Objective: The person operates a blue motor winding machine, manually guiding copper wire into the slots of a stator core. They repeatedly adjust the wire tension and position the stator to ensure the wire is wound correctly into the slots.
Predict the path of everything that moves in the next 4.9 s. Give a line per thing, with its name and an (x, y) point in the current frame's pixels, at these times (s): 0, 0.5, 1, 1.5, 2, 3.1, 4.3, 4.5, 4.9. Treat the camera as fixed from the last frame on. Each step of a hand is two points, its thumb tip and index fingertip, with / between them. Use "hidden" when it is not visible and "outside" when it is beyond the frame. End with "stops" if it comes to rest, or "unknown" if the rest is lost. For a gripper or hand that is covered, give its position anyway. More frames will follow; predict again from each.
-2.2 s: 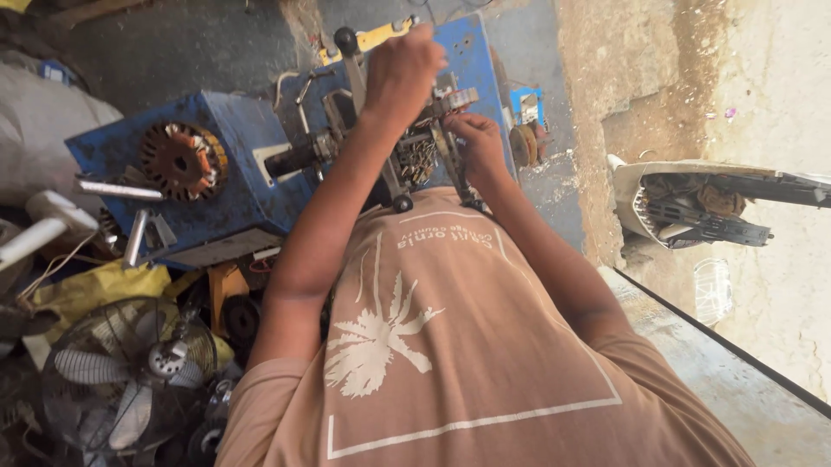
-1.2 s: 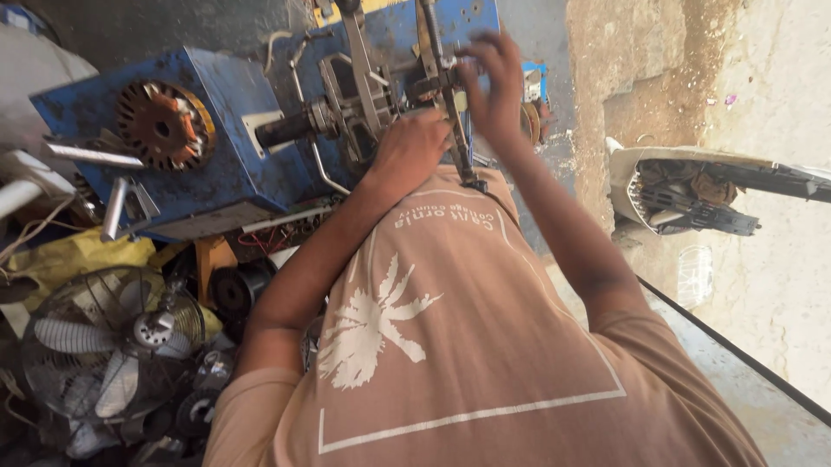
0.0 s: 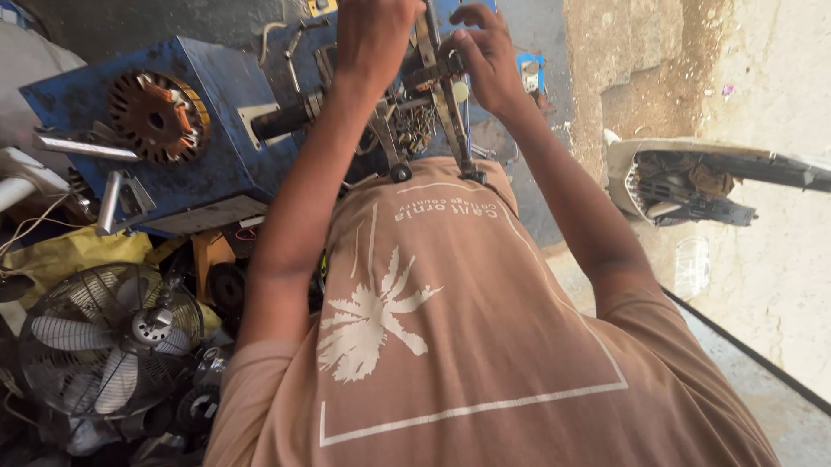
thin copper wire: (431, 47) (430, 89) (437, 69) (442, 79) (442, 83) (441, 84) (438, 67) (435, 51) (448, 84)
right hand: (457, 41)/(447, 55) (447, 76)/(449, 67) (456, 90)/(455, 87) (443, 49)/(446, 56) (449, 106)/(452, 96) (451, 40)/(447, 59) (453, 90)/(452, 91) (458, 72)/(452, 68) (449, 50)/(446, 64)

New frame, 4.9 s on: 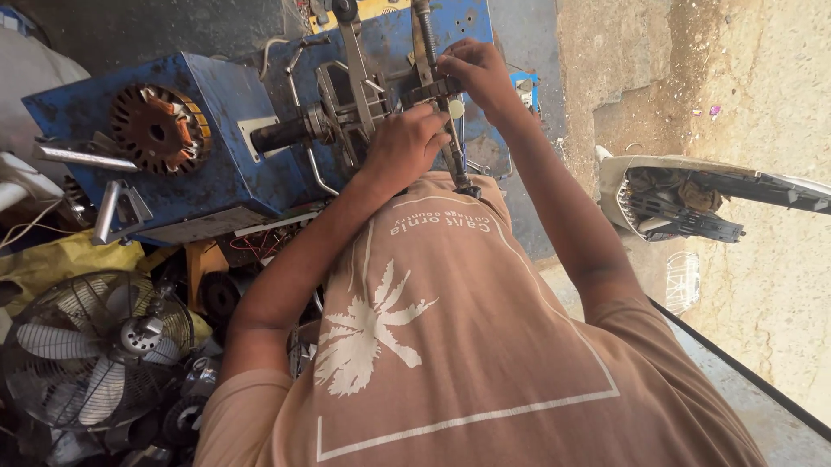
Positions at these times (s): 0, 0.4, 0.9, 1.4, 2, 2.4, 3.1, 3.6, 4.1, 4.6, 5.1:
thin copper wire: (440, 93) (437, 109) (435, 59) (433, 107) (436, 75) (440, 86) (435, 78) (435, 73) (430, 90) (447, 104) (434, 57)
left hand: (448, 139)/(446, 123) (430, 113)/(421, 118) (419, 28)/(406, 28) (444, 140)/(435, 138) (423, 20)/(410, 23) (443, 94)/(437, 95) (423, 28)/(420, 34) (436, 77)/(423, 78) (440, 134)/(435, 126) (439, 105)/(435, 105) (418, 22)/(403, 24)
right hand: (442, 59)/(439, 72) (446, 124)/(448, 113) (464, 81)/(456, 79) (453, 72)/(450, 68) (453, 97)/(454, 96) (454, 51)/(443, 70) (445, 101)/(447, 100) (448, 48)/(438, 66) (437, 54)/(440, 63) (448, 116)/(453, 109) (470, 77)/(466, 69)

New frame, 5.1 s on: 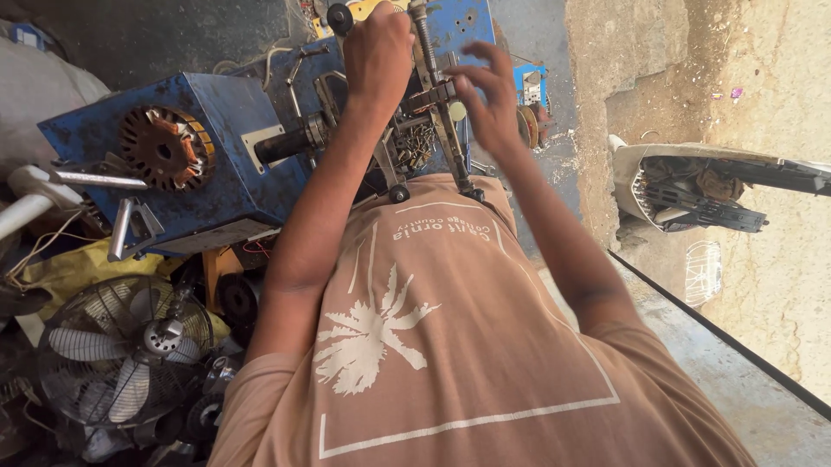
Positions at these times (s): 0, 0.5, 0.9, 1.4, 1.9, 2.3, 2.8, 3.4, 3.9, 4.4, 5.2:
thin copper wire: (431, 65) (433, 116) (441, 95) (430, 64) (432, 114) (441, 80) (437, 81) (432, 122) (441, 90) (435, 70) (451, 111)
left hand: (414, 31)/(399, 34) (443, 160)/(441, 149) (433, 92)/(429, 94) (419, 44)/(405, 47) (439, 147)/(434, 139) (437, 40)/(427, 49) (440, 90)/(429, 89) (447, 179)/(436, 170) (448, 58)/(432, 53) (432, 53)/(415, 46) (444, 112)/(435, 119)
right hand: (465, 84)/(462, 76) (442, 74)/(443, 73) (445, 113)/(447, 111) (448, 75)/(443, 79) (450, 104)/(447, 98) (451, 107)/(450, 107) (442, 66)/(443, 69) (451, 105)/(450, 98) (450, 107)/(452, 111) (455, 82)/(453, 82) (452, 128)/(457, 120)

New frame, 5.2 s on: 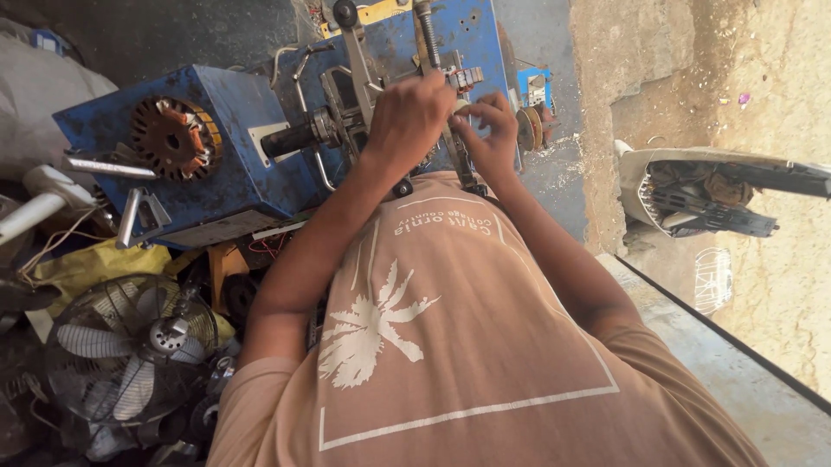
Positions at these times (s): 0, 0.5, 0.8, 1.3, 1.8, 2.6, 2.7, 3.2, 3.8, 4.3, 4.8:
thin copper wire: (452, 104) (444, 62) (449, 89) (441, 113) (439, 82) (436, 121) (442, 118) (439, 71) (433, 111) (456, 82) (449, 56)
left hand: (444, 104)/(435, 111) (435, 32)/(420, 33) (458, 122)/(451, 107) (449, 141)/(441, 141) (434, 47)/(421, 47) (434, 141)/(430, 143) (435, 132)/(432, 134) (424, 36)/(410, 33) (444, 149)/(435, 150) (458, 54)/(439, 52) (451, 29)/(434, 27)
right hand: (452, 122)/(458, 113) (464, 70)/(458, 76) (456, 55)/(446, 78) (460, 127)/(450, 108) (459, 103)/(458, 104) (452, 127)/(446, 112) (452, 126)/(450, 112) (473, 90)/(470, 84) (452, 106)/(446, 89) (469, 103)/(472, 99) (476, 60)/(458, 69)

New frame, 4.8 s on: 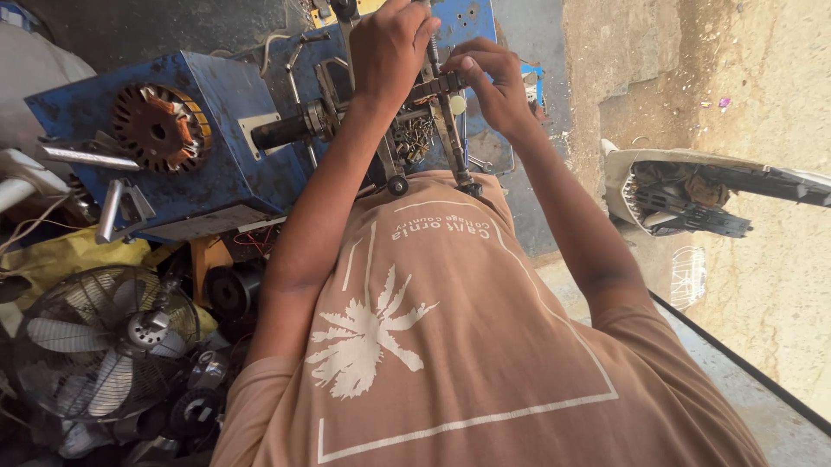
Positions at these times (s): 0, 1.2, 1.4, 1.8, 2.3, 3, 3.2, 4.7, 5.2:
thin copper wire: (439, 52) (426, 97) (424, 108) (438, 98) (424, 60) (425, 117) (423, 122) (440, 110) (429, 52)
left hand: (442, 23)/(424, 20) (437, 138)/(434, 127) (437, 154)/(428, 147) (430, 86)/(423, 92) (412, 35)/(401, 40) (428, 145)/(424, 141) (428, 146)/(422, 147) (433, 119)/(428, 121) (420, 19)/(406, 19)
right hand: (468, 58)/(449, 66) (438, 53)/(433, 68) (434, 60)/(433, 56) (442, 115)/(443, 108) (452, 70)/(441, 75) (438, 124)/(431, 107) (435, 132)/(429, 117) (440, 122)/(445, 111) (447, 65)/(442, 71)

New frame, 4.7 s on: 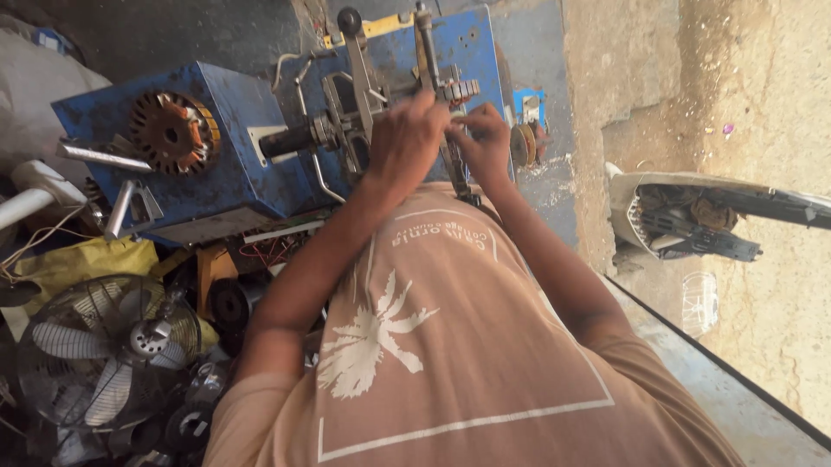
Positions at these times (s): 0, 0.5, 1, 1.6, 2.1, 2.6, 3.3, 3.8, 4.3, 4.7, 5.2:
thin copper wire: (445, 117) (435, 64) (430, 110) (439, 87) (434, 72) (436, 124) (439, 68) (437, 116) (436, 120) (435, 127) (438, 88)
left hand: (438, 123)/(434, 125) (428, 34)/(415, 34) (436, 141)/(435, 136) (445, 63)/(433, 68) (427, 63)/(415, 65) (439, 155)/(430, 153) (428, 43)/(416, 48) (436, 140)/(432, 134) (441, 145)/(440, 140) (442, 167)/(435, 168) (431, 50)/(421, 54)
right hand: (445, 129)/(450, 119) (452, 75)/(448, 81) (440, 75)/(446, 75) (446, 116)/(443, 116) (449, 76)/(444, 91) (450, 122)/(445, 108) (455, 87)/(451, 88) (455, 94)/(455, 72) (470, 74)/(447, 90) (457, 122)/(453, 104) (452, 109)/(455, 112)

